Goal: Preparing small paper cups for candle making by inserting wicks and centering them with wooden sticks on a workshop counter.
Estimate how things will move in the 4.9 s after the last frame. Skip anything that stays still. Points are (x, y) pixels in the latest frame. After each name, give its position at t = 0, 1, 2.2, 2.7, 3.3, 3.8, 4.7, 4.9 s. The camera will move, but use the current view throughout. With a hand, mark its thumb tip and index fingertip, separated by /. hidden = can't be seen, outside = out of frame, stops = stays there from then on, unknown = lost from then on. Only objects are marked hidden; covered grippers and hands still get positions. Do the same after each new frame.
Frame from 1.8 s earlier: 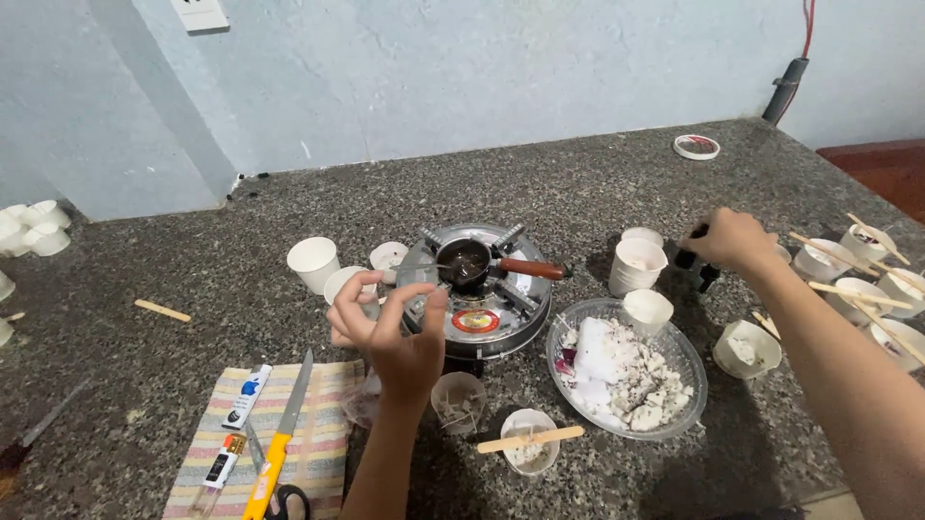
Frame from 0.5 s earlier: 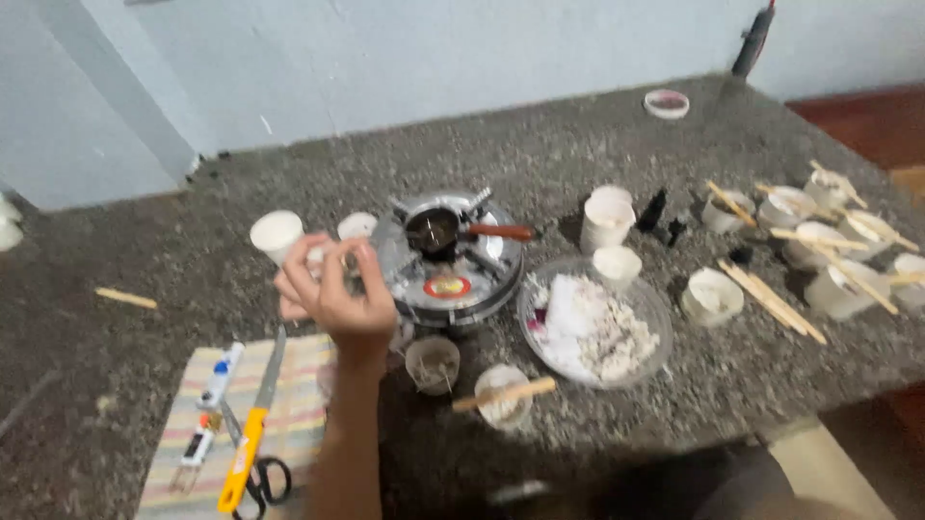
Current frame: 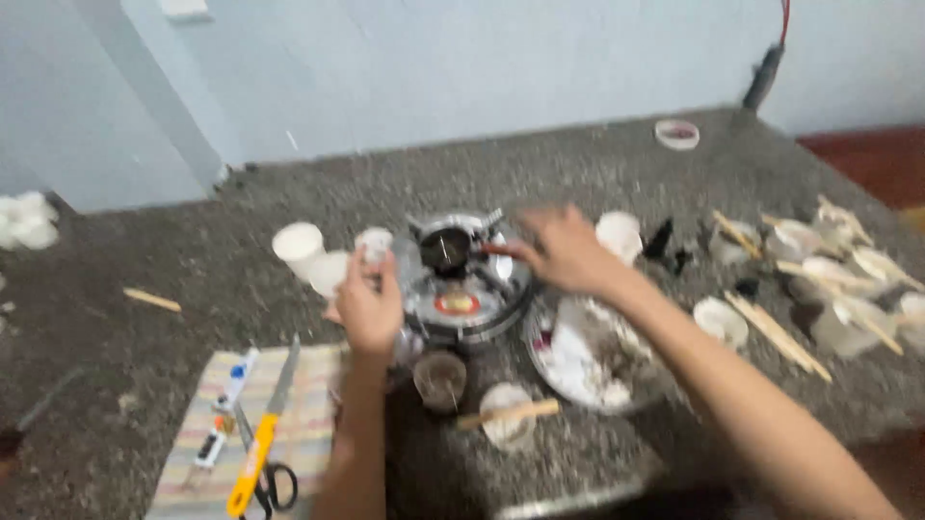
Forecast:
small metal pot with wooden handle: (447, 250) (462, 233) (505, 318) (511, 329) (509, 338) (508, 334) (499, 350) (499, 352)
thin metal stirring tool: hidden (429, 224) (475, 312) (466, 325) (489, 335) (483, 347) (471, 365) (471, 367)
left hand: (384, 251)/(364, 245) (408, 212)/(431, 221) (457, 295)/(478, 310) (449, 310)/(468, 325) (464, 319)/(483, 331) (456, 335)/(479, 342) (442, 355)/(464, 361) (443, 355)/(465, 361)
right hand: (503, 241)/(508, 217) (519, 245)/(527, 263) (587, 356)/(565, 350) (592, 366)/(572, 357) (594, 371)/(574, 361) (591, 364)/(571, 350) (578, 365)/(557, 347) (576, 364)/(555, 346)

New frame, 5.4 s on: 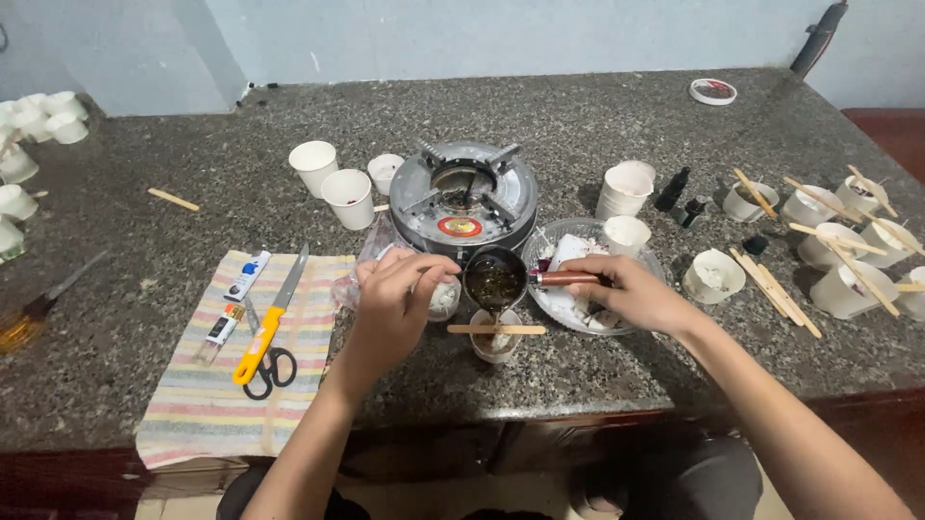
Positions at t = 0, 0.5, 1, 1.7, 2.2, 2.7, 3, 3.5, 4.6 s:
small metal pot with wooden handle: (494, 279) (496, 280) (497, 279) (497, 282) (496, 283) (497, 285) (498, 282) (502, 280) (495, 222)
thin metal stirring tool: (465, 274) (472, 281) (479, 299) (471, 323) (459, 324) (473, 328) (475, 325) (465, 328) (437, 234)
left hand: (439, 260)/(460, 270) (449, 276)/(466, 281) (463, 297)/(472, 299) (444, 333)/(459, 328) (434, 340)/(451, 335) (439, 342)/(457, 338) (443, 345)/(458, 337) (438, 338)/(454, 334) (447, 245)/(432, 216)
right hand: (570, 296)/(555, 276) (571, 297)/(555, 278) (575, 302)/(557, 277) (585, 304)/(564, 276) (589, 307)/(566, 279) (586, 309)/(565, 282) (591, 312)/(568, 281) (591, 311)/(571, 283) (566, 256)/(560, 248)

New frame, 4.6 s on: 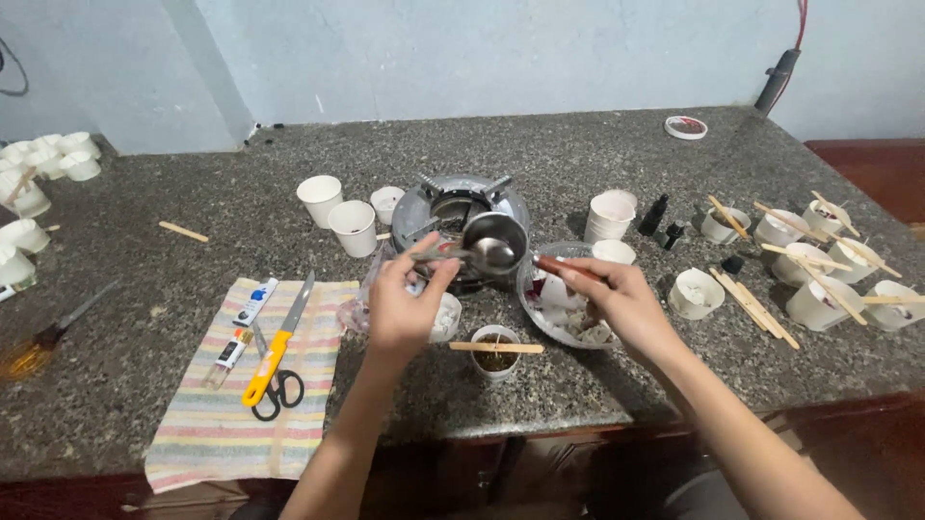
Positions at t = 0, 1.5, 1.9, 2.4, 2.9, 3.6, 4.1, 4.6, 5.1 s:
small metal pot with wooden handle: (494, 244) (466, 203) stops
thin metal stirring tool: (441, 256) (420, 289) (399, 298) (275, 301) hidden hidden hidden hidden hidden
left hand: (450, 266)/(435, 240) (438, 304)/(439, 298) (417, 300)/(414, 303) (286, 306)/(286, 304) (319, 299)/(319, 296) (480, 381)/(472, 347) (507, 396)/(474, 307) stops
right hand: (560, 273)/(554, 266) (528, 231)/(536, 205) (532, 259)/(536, 236) (500, 388)/(507, 331) (496, 383)/(500, 332) (536, 384)/(557, 339) (533, 405)/(571, 357) (510, 404)/(550, 345) (511, 400)/(545, 342)

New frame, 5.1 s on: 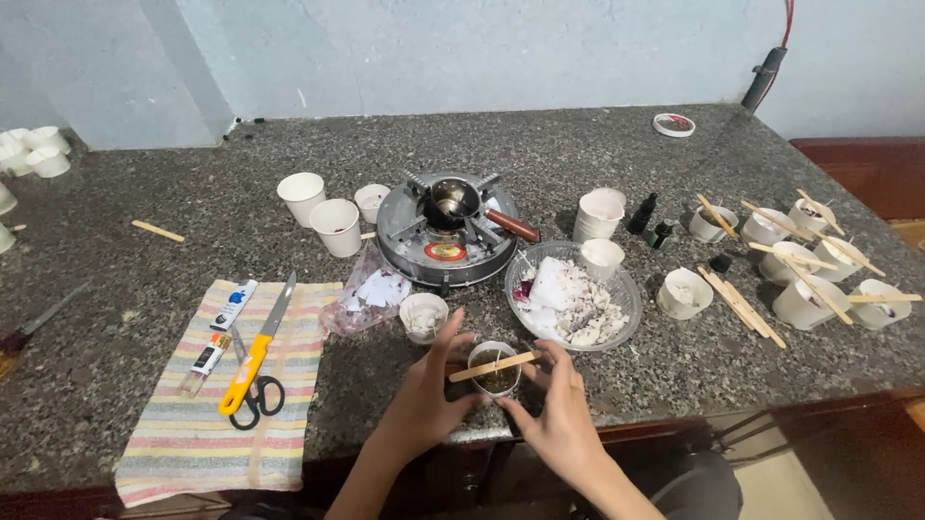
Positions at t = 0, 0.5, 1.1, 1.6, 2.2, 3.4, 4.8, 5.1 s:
purple flower petal: hidden hidden hidden hidden (505, 278) (489, 337) (487, 352) (487, 352)
left hand: (492, 399)/(461, 313) (485, 404)/(465, 320) (431, 372)/(402, 316) (425, 354)/(396, 304) (478, 289)/(477, 289) (480, 331)/(471, 341) (465, 316)/(460, 317) (464, 312)/(459, 314)
right hand: (499, 404)/(534, 344) (516, 408)/(542, 340) (525, 280)/(529, 275) (525, 275)/(532, 279) (522, 275)/(521, 277) (523, 304)/(522, 288) (523, 298)/(529, 288) (523, 298)/(535, 289)

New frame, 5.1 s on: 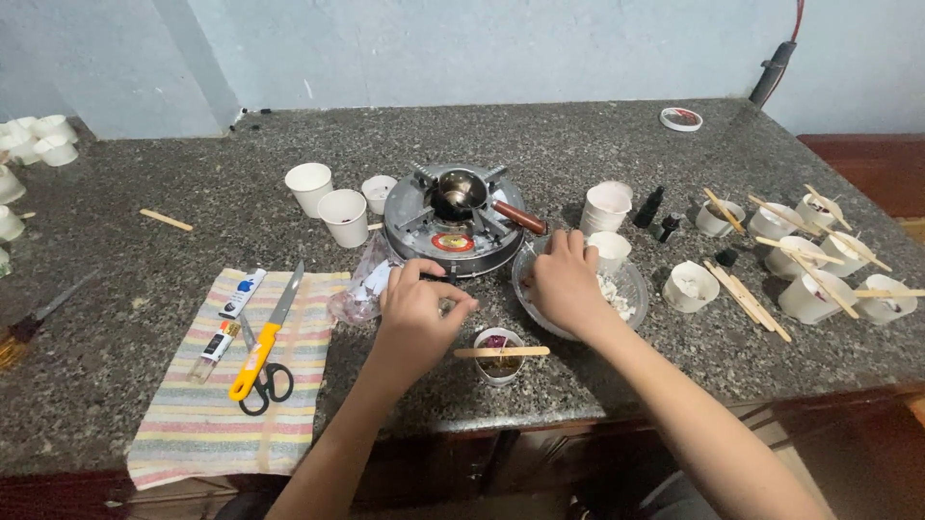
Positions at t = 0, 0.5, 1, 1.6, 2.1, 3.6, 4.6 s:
purple flower petal: hidden (523, 269) (516, 277) (518, 280) (514, 300) (494, 367) (493, 366)
left hand: (471, 303)/(466, 305) (502, 272)/(502, 269) (511, 289)/(505, 282) (500, 284)/(500, 280) (502, 306)/(508, 303) (463, 328)/(462, 334) (419, 324)/(412, 299)
right hand: (530, 290)/(541, 281) (527, 279)/(520, 273) (524, 276)/(518, 271) (533, 281)/(524, 274) (528, 296)/(515, 290) (533, 325)/(512, 292) (508, 394)/(484, 305)

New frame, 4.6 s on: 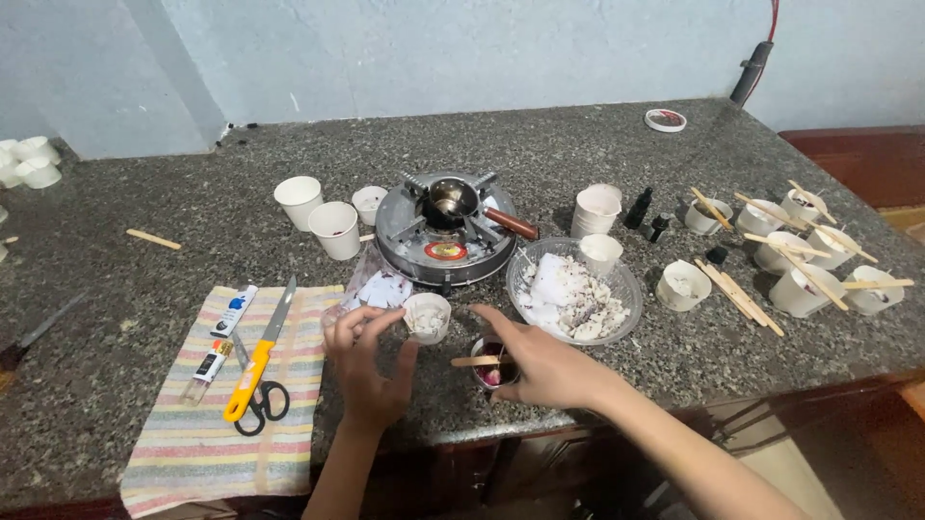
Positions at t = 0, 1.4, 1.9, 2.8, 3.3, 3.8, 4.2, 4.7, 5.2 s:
paper cup with wick: (494, 364) (500, 370) (506, 369) (524, 382) (580, 390) (678, 365) (765, 349) (829, 350) (858, 339)
wooden wick-centering stick: (496, 360) (502, 364) (503, 365) (527, 378) (584, 385) (679, 361) (766, 342) (831, 341) (861, 331)
purple flower petal: (491, 376) hidden (503, 382) (526, 396) (582, 406) hidden hidden hidden hidden
left hand: (414, 337)/(407, 312) (410, 339)/(396, 314) (411, 335)/(399, 311) (403, 336)/(395, 314) (401, 335)/(392, 316) stops
right hand: (507, 404)/(479, 315) (501, 401)/(468, 317) (514, 410)/(503, 374) (542, 409)/(549, 405) (599, 421)/(601, 408) (700, 403)/(697, 383) (778, 388)/(778, 367) (853, 379)/(854, 366) (888, 365)/(879, 350)

